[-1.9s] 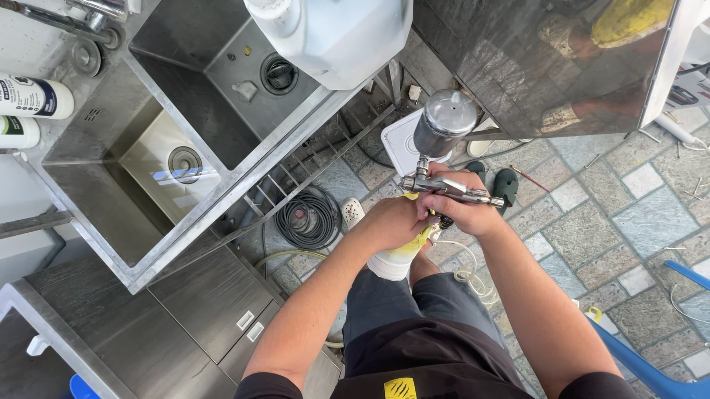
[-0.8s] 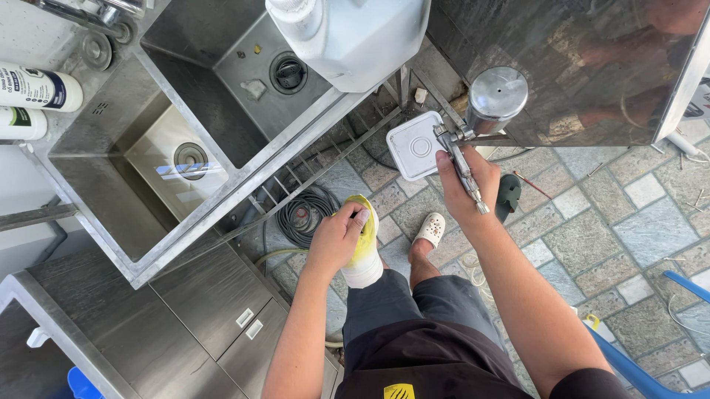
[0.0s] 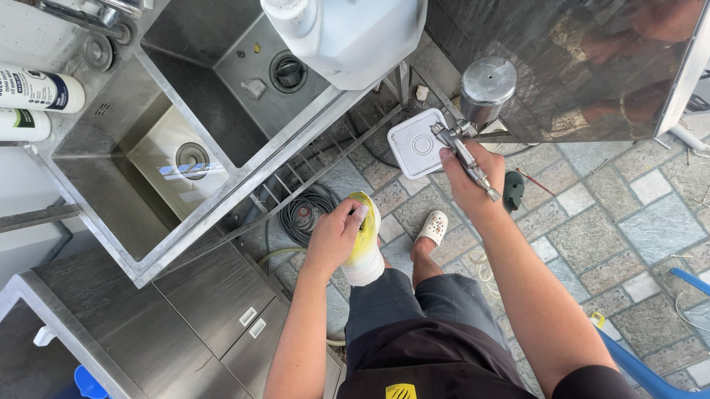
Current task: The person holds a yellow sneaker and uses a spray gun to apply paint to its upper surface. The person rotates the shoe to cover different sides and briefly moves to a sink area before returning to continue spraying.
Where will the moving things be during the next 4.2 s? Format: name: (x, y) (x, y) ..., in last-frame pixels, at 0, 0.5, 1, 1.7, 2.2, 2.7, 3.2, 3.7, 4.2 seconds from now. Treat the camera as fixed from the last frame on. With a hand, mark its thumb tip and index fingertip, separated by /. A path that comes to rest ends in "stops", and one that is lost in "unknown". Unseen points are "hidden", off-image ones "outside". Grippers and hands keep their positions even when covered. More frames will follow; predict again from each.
yellow-taped sneaker with white sole: (364, 242) (365, 240) (365, 240) (363, 244) (361, 244) (360, 242) (359, 243) (359, 247) (346, 256)
metal spray gun with paint cup: (465, 133) (476, 130) (440, 145) (487, 79) (507, 68) (487, 83) (463, 102) (507, 78) (446, 119)
left hand: (365, 208)/(363, 212) (364, 208)/(360, 207) (365, 207)/(361, 209) (366, 210)/(362, 211) (369, 210)/(362, 212) (368, 210)/(361, 212) (367, 210)/(360, 213) (363, 212)/(348, 219) (356, 226)/(336, 221)
right hand: (444, 152)/(450, 162) (450, 141)/(459, 153) (425, 171)/(426, 173) (452, 105)/(450, 116) (472, 92)/(487, 104) (457, 112)/(469, 126) (436, 127)/(446, 140) (470, 101)/(487, 121) (429, 155)/(429, 160)

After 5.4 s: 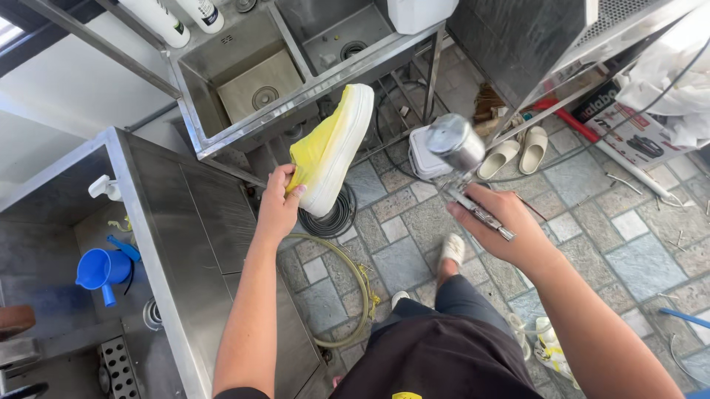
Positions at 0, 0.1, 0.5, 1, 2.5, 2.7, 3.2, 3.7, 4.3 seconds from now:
yellow-taped sneaker with white sole: (331, 150) (333, 158) (360, 174) (366, 187) (373, 210) (371, 212) (371, 238) (381, 236) (410, 246)
metal spray gun with paint cup: (461, 181) (477, 190) (472, 258) (458, 292) (461, 284) (464, 283) (474, 286) (463, 287) (514, 322)
left hand: (302, 189)/(296, 173) (304, 198)/(297, 182) (327, 214)/(321, 198) (335, 219)/(329, 201) (352, 235)/(347, 215) (354, 232)/(346, 213) (371, 236)/(364, 211) (388, 252)/(371, 210) (419, 259)/(407, 219)
right hand: (453, 211)/(464, 209) (459, 218)/(471, 217) (451, 286)/(465, 291) (453, 330)/(460, 335) (448, 315)/(459, 316) (451, 313)/(465, 313) (463, 320)/(470, 320) (454, 315)/(469, 319) (496, 349)/(506, 347)

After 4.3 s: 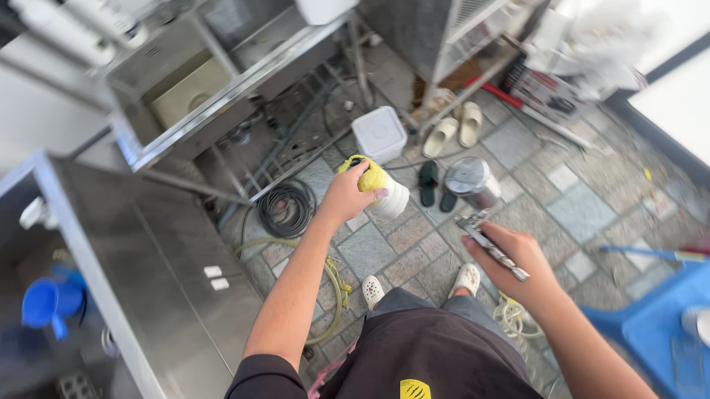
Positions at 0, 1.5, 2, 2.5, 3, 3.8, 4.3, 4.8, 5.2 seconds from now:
yellow-taped sneaker with white sole: (377, 185) (576, 215) (565, 212) (564, 203) (554, 221) (566, 215) (527, 224) (509, 218) (509, 222)
metal spray gun with paint cup: (477, 215) (657, 298) (678, 278) (637, 287) (656, 290) outside (602, 283) (596, 295) (661, 261)
left hand: (387, 194)/(370, 163) (565, 229)/(586, 194) (549, 227)/(559, 203) (548, 222)/(556, 196) (553, 214)/(549, 188) (578, 197)/(560, 172) (551, 183)/(526, 166) (539, 172)/(511, 156) (540, 176)/(514, 159)
right hand: (466, 242)/(475, 240) (640, 318)/(637, 330) (653, 293)/(651, 304) (624, 308)/(621, 316) (638, 311)/(639, 319) (682, 302)/(696, 313) (595, 308)/(612, 312) (592, 323)/(595, 326) (644, 280)/(651, 285)

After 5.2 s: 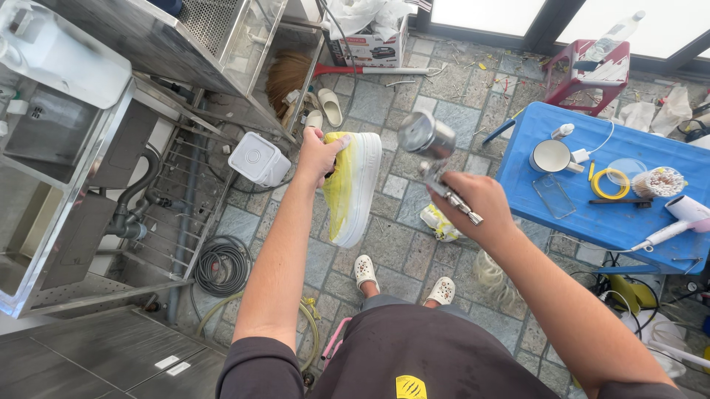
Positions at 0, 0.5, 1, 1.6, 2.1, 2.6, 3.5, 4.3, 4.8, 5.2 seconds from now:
yellow-taped sneaker with white sole: (352, 186) (353, 180) (351, 178) (356, 175) (364, 192) (361, 189) (351, 193) (371, 174) (371, 175) (373, 168)
metal spray gun with paint cup: (436, 168) (408, 227) (413, 227) (428, 196) (436, 191) (430, 209) (449, 187) (448, 198) (478, 172) (429, 197)
left hand: (347, 136)/(324, 131) (345, 130)/(322, 129) (339, 125)/(317, 127) (354, 136)/(330, 123) (366, 150)/(346, 135) (371, 164)/(356, 136) (359, 186)/(339, 180) (334, 196)/(336, 184) (331, 200)/(332, 195) (336, 192)/(336, 184)
right hand: (431, 192)/(442, 191) (418, 254)/(429, 248) (418, 256)/(422, 251) (427, 221)/(435, 227) (433, 216)/(441, 218) (432, 232)/(438, 233) (438, 211)/(444, 216) (438, 222)/(441, 229) (464, 193)/(471, 199) (422, 221)/(430, 224)

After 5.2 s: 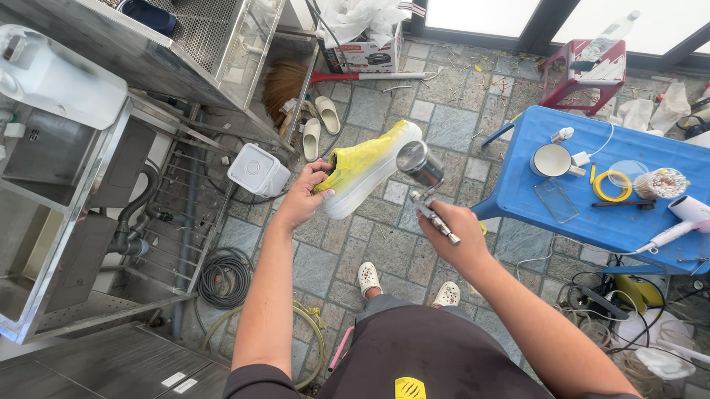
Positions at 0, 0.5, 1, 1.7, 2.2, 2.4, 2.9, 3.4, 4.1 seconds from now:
yellow-taped sneaker with white sole: (367, 167) (368, 160) (368, 159) (366, 153) (368, 170) (367, 174) (366, 170) (381, 185) (393, 201)
metal spray gun with paint cup: (424, 192) (406, 208) (438, 179) (396, 212) (467, 166) (481, 157) (455, 190) (499, 153) (478, 168)
left hand: (332, 193)/(331, 186) (335, 185)/(336, 177) (333, 183)/(335, 174) (335, 179)/(337, 170) (324, 202)/(325, 190) (322, 204)/(324, 193) (321, 201)/(321, 191) (330, 216)/(330, 206) (339, 235)/(348, 213)
right hand: (419, 216)/(427, 218) (399, 233)/(407, 242) (426, 200)/(437, 205) (391, 238)/(398, 246) (457, 192)/(461, 193) (469, 181)/(475, 183) (452, 214)/(463, 224) (477, 168)/(476, 168) (457, 185)/(456, 181)

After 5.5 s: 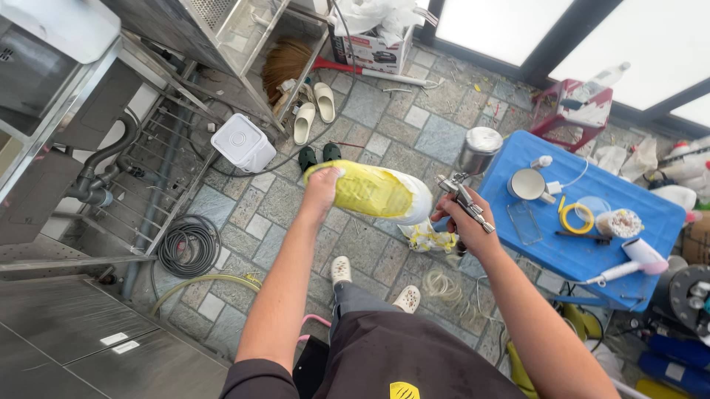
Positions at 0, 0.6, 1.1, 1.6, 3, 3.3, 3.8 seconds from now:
yellow-taped sneaker with white sole: (372, 192) (336, 154) (347, 153) (347, 161) (353, 178) stops
metal spray gun with paint cup: (466, 181) (455, 210) (444, 209) (437, 229) (457, 211) (452, 218) (435, 233)
left hand: (340, 166)/(349, 170) (322, 140)/(315, 138) (331, 144)/(325, 137) (332, 143)/(328, 143) (344, 151)/(337, 159) (337, 145)/(328, 156) (333, 148)/(322, 163)
right hand: (445, 201)/(444, 201) (449, 236)/(461, 234) (443, 235)/(458, 236) (439, 257)/(447, 261) (446, 234)/(458, 237) (442, 241)/(451, 239) (430, 261)/(436, 267)

